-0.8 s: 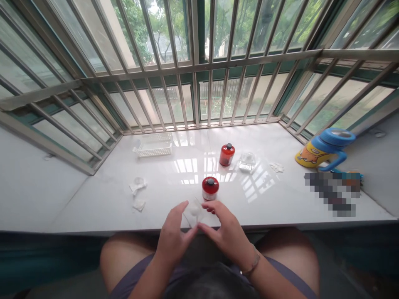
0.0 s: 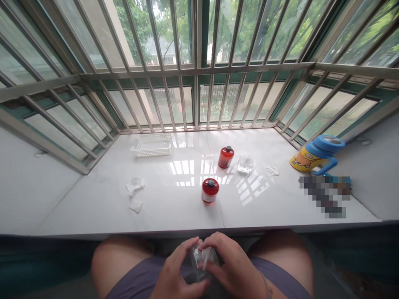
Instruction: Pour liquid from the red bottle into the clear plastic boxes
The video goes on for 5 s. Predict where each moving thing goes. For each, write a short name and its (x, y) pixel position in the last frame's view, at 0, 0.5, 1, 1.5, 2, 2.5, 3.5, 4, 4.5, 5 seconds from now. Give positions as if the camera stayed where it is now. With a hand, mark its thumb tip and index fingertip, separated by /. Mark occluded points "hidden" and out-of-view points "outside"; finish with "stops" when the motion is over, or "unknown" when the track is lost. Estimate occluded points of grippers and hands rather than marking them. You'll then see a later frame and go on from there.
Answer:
clear square plastic bottle: (203, 261) (199, 257) (197, 256) (198, 257) (187, 248) (191, 254) (201, 247) (200, 243) (202, 240) (203, 241)
white pump dispenser head: (204, 253) (204, 249) (198, 249) (200, 251) (188, 238) (192, 246) (203, 239) (209, 233) (221, 223) (222, 226)
left hand: (199, 281)/(197, 241) (195, 276)/(194, 241) (190, 278)/(190, 242) (188, 278)/(190, 242) (180, 264)/(179, 232) (185, 271)/(178, 237) (197, 260)/(193, 232) (201, 254)/(195, 226) (204, 252)/(196, 223) (205, 252)/(197, 224)
right hand: (206, 264)/(200, 252) (206, 263)/(203, 229) (200, 270)/(199, 228) (197, 268)/(196, 226) (184, 251)/(184, 218) (190, 260)/(191, 224) (205, 248)/(214, 211) (209, 240)/(219, 209) (219, 232)/(228, 205) (219, 237)/(224, 210)

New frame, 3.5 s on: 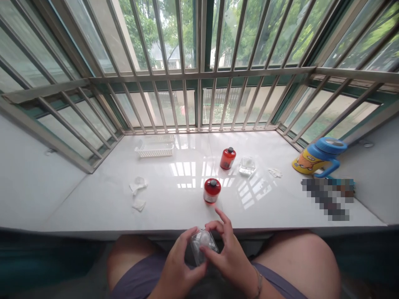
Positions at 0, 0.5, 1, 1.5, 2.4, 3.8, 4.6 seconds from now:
clear square plastic bottle: (203, 248) (203, 242) (204, 239) (205, 239) (204, 239) (178, 206) (178, 206)
white pump dispenser head: (204, 238) (212, 230) (223, 220) (223, 223) (236, 220) (281, 175) (281, 175)
red bottle: (212, 191) (212, 191) (212, 191) (212, 191) (212, 191) (212, 191) (214, 201)
black bottle cap: (213, 184) (213, 184) (213, 184) (213, 184) (213, 184) (213, 184) (213, 198)
left hand: (199, 259)/(195, 231) (203, 253)/(197, 225) (206, 251)/(198, 223) (207, 251)/(199, 224) (204, 248)/(196, 222) (185, 215)/(170, 200) (216, 203)/(210, 183)
right hand: (207, 246)/(216, 210) (211, 239)/(221, 208) (221, 231)/(230, 204) (221, 235)/(226, 209) (233, 228)/(240, 206) (227, 185)/(226, 176) (213, 202)/(210, 192)

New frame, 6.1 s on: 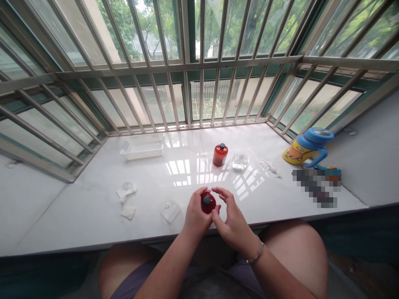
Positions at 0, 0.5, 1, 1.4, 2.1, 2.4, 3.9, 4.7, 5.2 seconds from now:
clear square plastic bottle: (170, 211) (170, 211) (170, 211) (170, 211) (170, 211) (170, 211) (170, 211) (201, 208) (204, 207)
red bottle: (208, 203) (208, 204) (208, 204) (208, 204) (208, 204) (207, 203) (207, 206) (229, 201) (230, 201)
black bottle cap: (206, 200) (207, 199) (207, 200) (207, 200) (244, 196) (256, 193) (259, 191) stops
left hand: (215, 206)/(206, 190) (215, 206)/(204, 188) (215, 206)/(204, 188) (214, 205)/(203, 188) (216, 207)/(205, 189) (216, 207)/(205, 189) (176, 212)/(163, 203) (204, 215)/(199, 195) (214, 213)/(205, 196)
right hand: (216, 210)/(216, 190) (212, 212)/(214, 190) (210, 215)/(211, 191) (206, 205)/(208, 190) (233, 191)/(235, 193) (246, 190)/(248, 193) (199, 215)/(208, 193) (219, 205)/(231, 190) (218, 206)/(232, 191)

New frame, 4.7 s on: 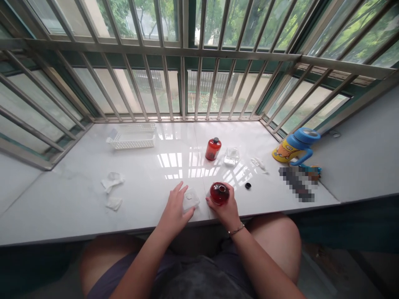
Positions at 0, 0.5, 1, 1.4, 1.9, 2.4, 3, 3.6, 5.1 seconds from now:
clear square plastic bottle: (190, 201) (194, 200) (194, 201) (195, 201) (193, 202) (190, 206) (192, 212) (196, 212) (196, 211)
red bottle: (219, 194) (219, 195) (219, 195) (219, 195) (219, 195) (219, 195) (216, 197) (214, 202) (214, 198)
left hand: (193, 207)/(189, 188) (203, 206)/(196, 189) (200, 206)/(196, 190) (204, 207)/(196, 191) (202, 210)/(186, 191) (194, 211)/(187, 189) (197, 220)/(192, 194) (199, 219)/(193, 193) (200, 218)/(194, 193)
right hand: (208, 198)/(221, 184) (208, 199)/(222, 185) (208, 199)/(222, 184) (208, 199)/(222, 184) (208, 199)/(222, 184) (208, 199)/(222, 184) (209, 202)/(216, 184) (212, 203)/(212, 189) (214, 198)/(207, 189)

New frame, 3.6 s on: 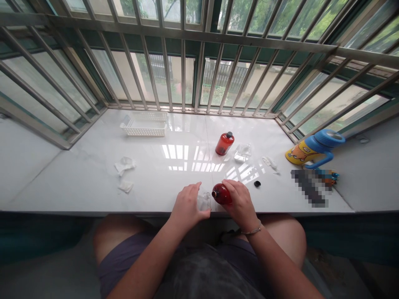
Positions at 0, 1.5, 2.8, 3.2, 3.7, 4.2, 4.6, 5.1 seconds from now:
red bottle: (223, 194) (224, 191) (226, 189) (226, 189) (227, 188) (229, 186) stops
right hand: (221, 196)/(222, 182) (223, 191)/(218, 181) (225, 190)/(216, 180) (225, 189)/(216, 179) (226, 188)/(216, 179) (227, 187)/(218, 178) stops

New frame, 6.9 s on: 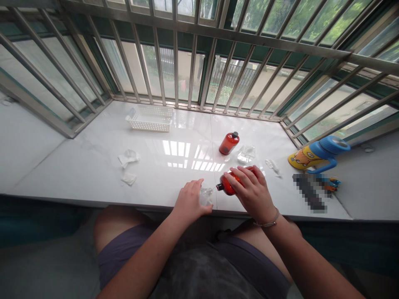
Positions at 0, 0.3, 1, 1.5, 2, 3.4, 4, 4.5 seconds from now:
right hand: (236, 183)/(224, 174) (236, 183)/(224, 174) (235, 182)/(224, 174) (235, 181)/(224, 174) (235, 181)/(222, 174) (230, 182)/(216, 176) stops

